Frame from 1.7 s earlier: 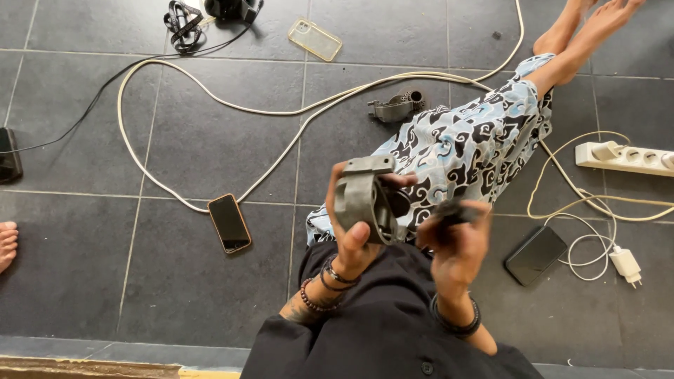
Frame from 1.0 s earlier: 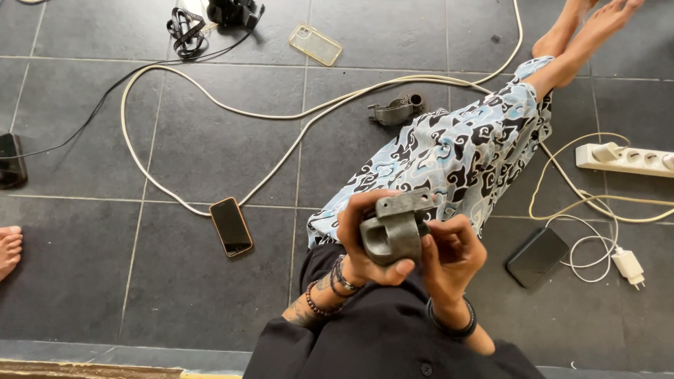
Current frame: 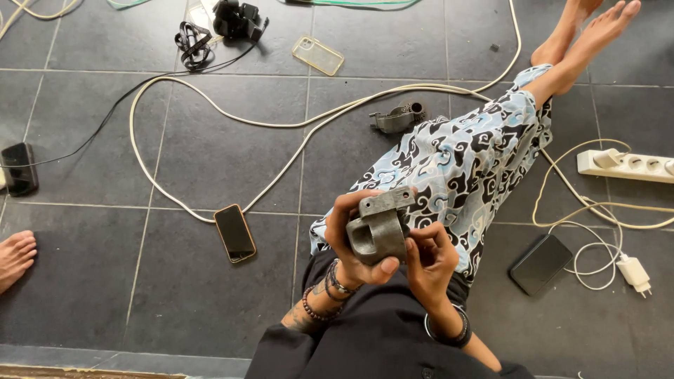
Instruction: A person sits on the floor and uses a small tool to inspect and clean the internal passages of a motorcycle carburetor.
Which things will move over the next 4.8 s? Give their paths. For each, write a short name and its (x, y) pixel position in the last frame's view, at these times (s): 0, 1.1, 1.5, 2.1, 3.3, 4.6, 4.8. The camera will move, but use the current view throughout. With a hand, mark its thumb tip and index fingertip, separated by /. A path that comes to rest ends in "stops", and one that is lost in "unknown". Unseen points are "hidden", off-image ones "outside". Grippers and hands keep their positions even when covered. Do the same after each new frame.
gray metal carburetor housing: (378, 228) (377, 204) (374, 201) (364, 199) (357, 199) (353, 202) (351, 204)
small black brush: (413, 238) (407, 224) (405, 227) (397, 239) (398, 231) (393, 235) (391, 235)
left hand: (402, 264)/(378, 193) (371, 229)/(380, 156) (369, 216)/(379, 149) (358, 209)/(368, 146) (352, 212)/(358, 147) (349, 215)/(355, 148) (352, 221)/(355, 150)
right hand: (409, 237)/(410, 235) (409, 236)/(412, 218) (407, 242)/(407, 226) (396, 247)/(399, 233) (397, 244)/(398, 225) (399, 250)/(392, 236) (402, 249)/(392, 236)

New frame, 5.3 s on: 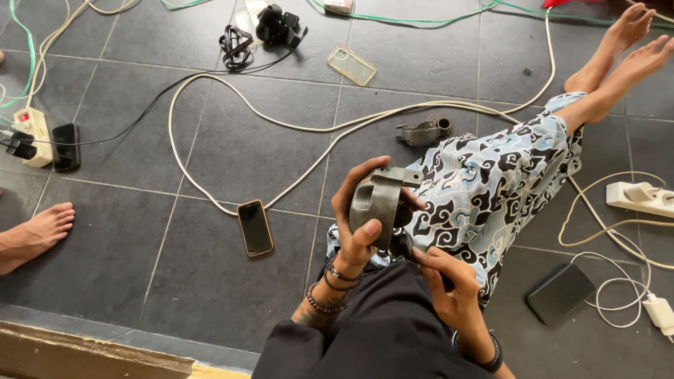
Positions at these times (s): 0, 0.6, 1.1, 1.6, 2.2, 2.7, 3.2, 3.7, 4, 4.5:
gray metal carburetor housing: (379, 208) (394, 215) (394, 216) (414, 230) (419, 233) (427, 237) (413, 227) (400, 246) (393, 240) (389, 244)
small black brush: (408, 248) (425, 245) (421, 253) (449, 260) (459, 264) (457, 264) (441, 260) (429, 271) (423, 261) (421, 264)
left hand: (382, 225)/(389, 159) (399, 235)/(403, 167) (400, 237)/(404, 169) (418, 258)/(429, 193) (427, 262)/(440, 199) (433, 267)/(452, 206) (423, 251)/(433, 189) (414, 271)/(435, 216) (405, 268)/(424, 212) (404, 272)/(421, 219)
right hand: (422, 267)/(414, 252) (429, 259)/(422, 245) (427, 266)/(420, 252) (438, 259)/(434, 252) (439, 258)/(441, 253) (436, 266)/(440, 251) (423, 255)/(416, 248) (425, 254)/(414, 270) (417, 251)/(408, 263) (417, 251)/(405, 269)

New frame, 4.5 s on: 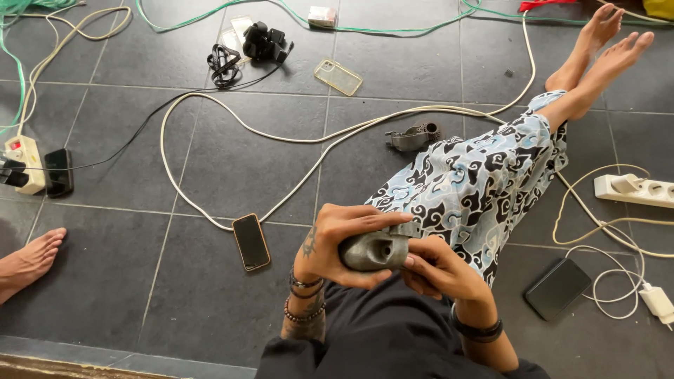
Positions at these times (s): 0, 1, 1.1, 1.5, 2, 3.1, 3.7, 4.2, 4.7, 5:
gray metal carburetor housing: (376, 249) (373, 226) (367, 223) (380, 231) (377, 227) (370, 221) (356, 218) (370, 221) (369, 222) (363, 220)
small black brush: (411, 267) (416, 247) (418, 241) (423, 245) (415, 248) (405, 235) (400, 216) (413, 239) (418, 237) (406, 222)
left hand: (391, 276)/(404, 223) (392, 246)/(390, 191) (392, 245)/(390, 188) (399, 254)/(401, 198) (395, 249)/(397, 193) (390, 241)/(386, 187) (375, 239)/(372, 183) (390, 243)/(388, 187) (389, 242)/(387, 186) (384, 241)/(382, 184)
right hand: (406, 255)/(396, 274) (397, 242)/(392, 246) (403, 238)/(398, 238) (398, 237)/(407, 242) (393, 241)/(402, 245) (397, 237)/(396, 237) (409, 233)/(403, 231) (394, 236)/(395, 236) (401, 231)/(401, 231) (410, 229)/(407, 227)

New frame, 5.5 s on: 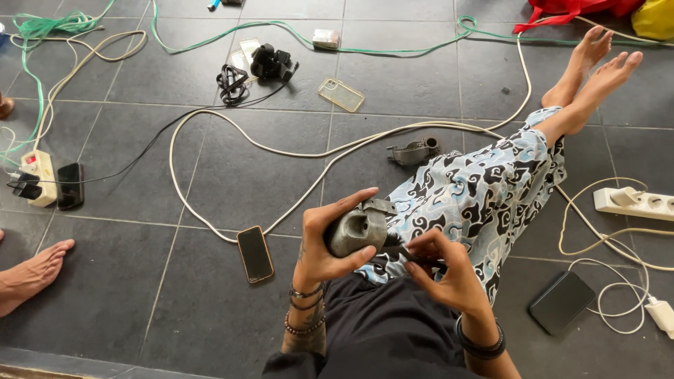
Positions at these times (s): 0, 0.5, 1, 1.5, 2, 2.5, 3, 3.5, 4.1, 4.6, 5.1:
gray metal carburetor housing: (359, 231) (370, 236) (374, 242) (374, 246) (373, 246) (373, 248) (372, 249) (371, 245) (377, 246) (362, 241) (368, 244)
small black brush: (402, 251) (416, 253) (418, 254) (417, 251) (411, 259) (403, 265) (402, 267) (400, 271) (400, 274) (398, 262) (391, 279)
left hand: (371, 254)/(364, 196) (382, 260)/(386, 202) (388, 268)/(392, 214) (387, 272)/(393, 216) (386, 270)/(392, 216) (386, 272)/(393, 217) (386, 272)/(392, 220) (388, 268)/(392, 215) (391, 271)/(397, 217) (380, 267)/(383, 210) (383, 269)/(386, 213)
right hand: (405, 268)/(407, 248) (403, 252)/(400, 244) (403, 250)/(400, 254) (408, 255)/(400, 256) (402, 263)/(405, 268) (405, 263)/(402, 270) (400, 267)/(397, 268) (402, 268)/(392, 271) (399, 271)/(380, 266) (407, 271)/(391, 272) (386, 269)/(370, 266)

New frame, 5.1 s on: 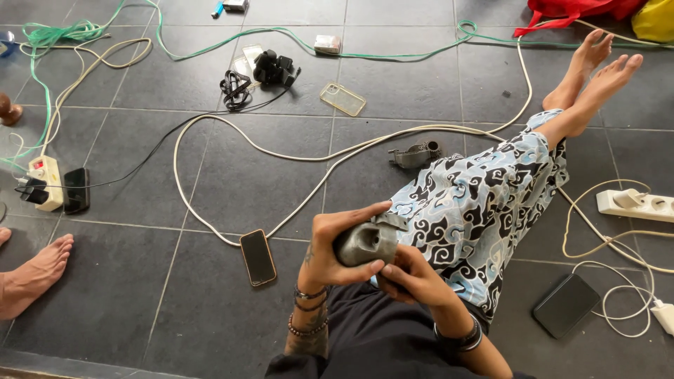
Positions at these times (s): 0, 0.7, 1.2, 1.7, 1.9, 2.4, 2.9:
gray metal carburetor housing: (368, 241) (362, 239) (367, 241) (373, 243) (369, 240) (369, 241) (356, 234)
small black brush: (392, 276) (397, 260) (395, 268) (394, 274) (400, 268) (401, 267) (425, 237)
left hand: (383, 266)/(386, 209) (381, 264)/(382, 208) (386, 265)/(387, 210) (382, 267)/(388, 207) (381, 265)/(386, 205) (380, 265)/(384, 205) (366, 260)/(365, 200)
right hand: (387, 266)/(371, 263) (402, 262)/(380, 260) (400, 263)/(380, 263) (398, 267)/(383, 268) (404, 267)/(387, 267) (407, 267)/(392, 271) (429, 254)/(416, 257)

